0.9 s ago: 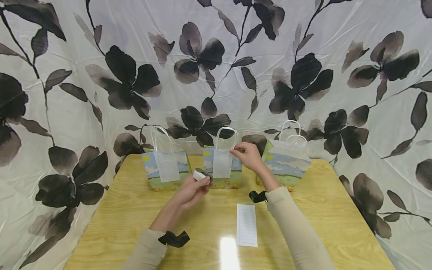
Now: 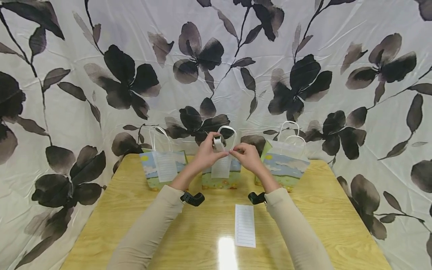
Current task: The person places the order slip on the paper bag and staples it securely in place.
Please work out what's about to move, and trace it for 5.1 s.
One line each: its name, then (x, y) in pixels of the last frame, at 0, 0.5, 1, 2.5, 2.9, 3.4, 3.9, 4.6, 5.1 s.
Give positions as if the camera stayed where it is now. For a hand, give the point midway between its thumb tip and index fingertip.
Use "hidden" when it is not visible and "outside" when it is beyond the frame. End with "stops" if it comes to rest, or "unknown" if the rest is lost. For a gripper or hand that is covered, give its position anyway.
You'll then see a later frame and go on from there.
left hand: (219, 144) (219, 147) (220, 147) (219, 152) (219, 152) (219, 152) (219, 154) stops

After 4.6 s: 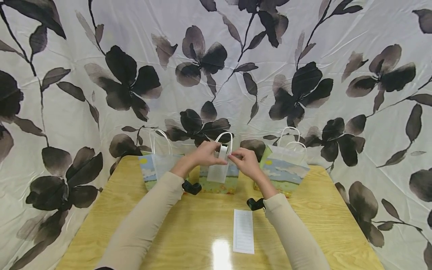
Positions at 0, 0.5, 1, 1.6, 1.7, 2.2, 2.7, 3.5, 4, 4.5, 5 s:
left hand: (220, 159) (220, 159) (219, 159) (219, 159) (218, 160) (217, 159) (214, 157) (213, 156) stops
right hand: (222, 157) (222, 157) (221, 157) (221, 157) (221, 157) (217, 156) (216, 158) (209, 159) stops

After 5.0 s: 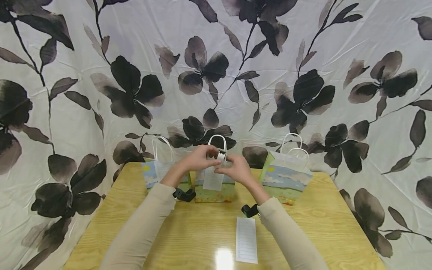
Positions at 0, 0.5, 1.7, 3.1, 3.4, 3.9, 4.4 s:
small white stapler: (220, 157) (214, 147) (178, 206) (181, 217) (179, 218) stops
left hand: (215, 159) (209, 146) (173, 198) (176, 215) (175, 217) stops
right hand: (211, 165) (215, 164) (237, 182) (245, 211) (246, 212) (247, 215) (245, 217)

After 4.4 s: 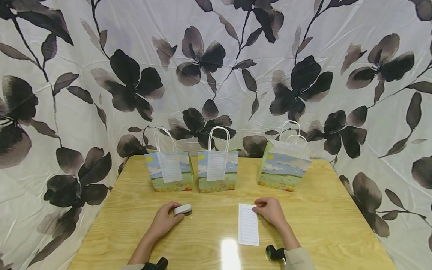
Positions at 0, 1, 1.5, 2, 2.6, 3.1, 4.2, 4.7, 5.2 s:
white order slip: (248, 224) (246, 220) (259, 213) (275, 189) (290, 175) (291, 173) (286, 173) (287, 172) (281, 172)
landscape-print paper bag: (284, 166) (284, 166) (284, 166) (284, 166) (284, 166) (284, 166) (277, 167) (279, 166) (274, 171)
left hand: (178, 209) (178, 209) (178, 210) (179, 209) (178, 209) (178, 209) (226, 194) (259, 156) (259, 154)
right hand: (246, 205) (248, 203) (258, 195) (277, 179) (292, 167) (296, 164) (291, 157) (287, 160) (284, 163)

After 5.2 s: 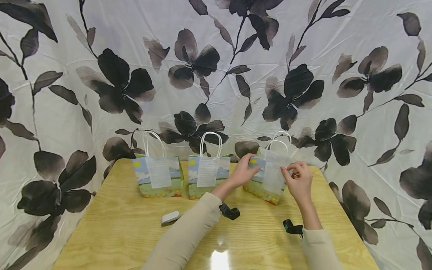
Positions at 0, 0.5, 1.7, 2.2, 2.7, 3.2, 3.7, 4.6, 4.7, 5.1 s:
white order slip: (273, 178) (266, 183) (264, 190) (261, 190) (258, 191) (257, 193) stops
landscape-print paper bag: (267, 177) (262, 184) (261, 192) (259, 193) (256, 193) (255, 195) stops
left hand: (252, 160) (246, 167) (250, 175) (251, 173) (250, 173) (249, 173) (245, 166) (178, 198) (173, 201) (168, 209)
right hand: (277, 169) (273, 175) (267, 176) (265, 178) (263, 179) stops

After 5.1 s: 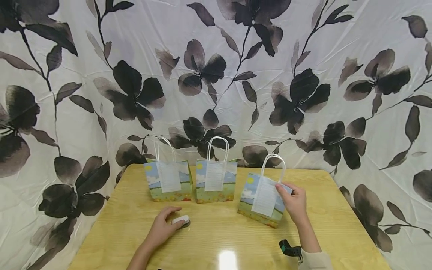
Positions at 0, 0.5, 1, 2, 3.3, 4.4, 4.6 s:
small white stapler: (181, 221) (181, 221) (181, 215) (206, 191) (262, 173) (270, 175) (273, 177)
left hand: (178, 212) (181, 219) (180, 213) (206, 187) (259, 173) (266, 177) (269, 177)

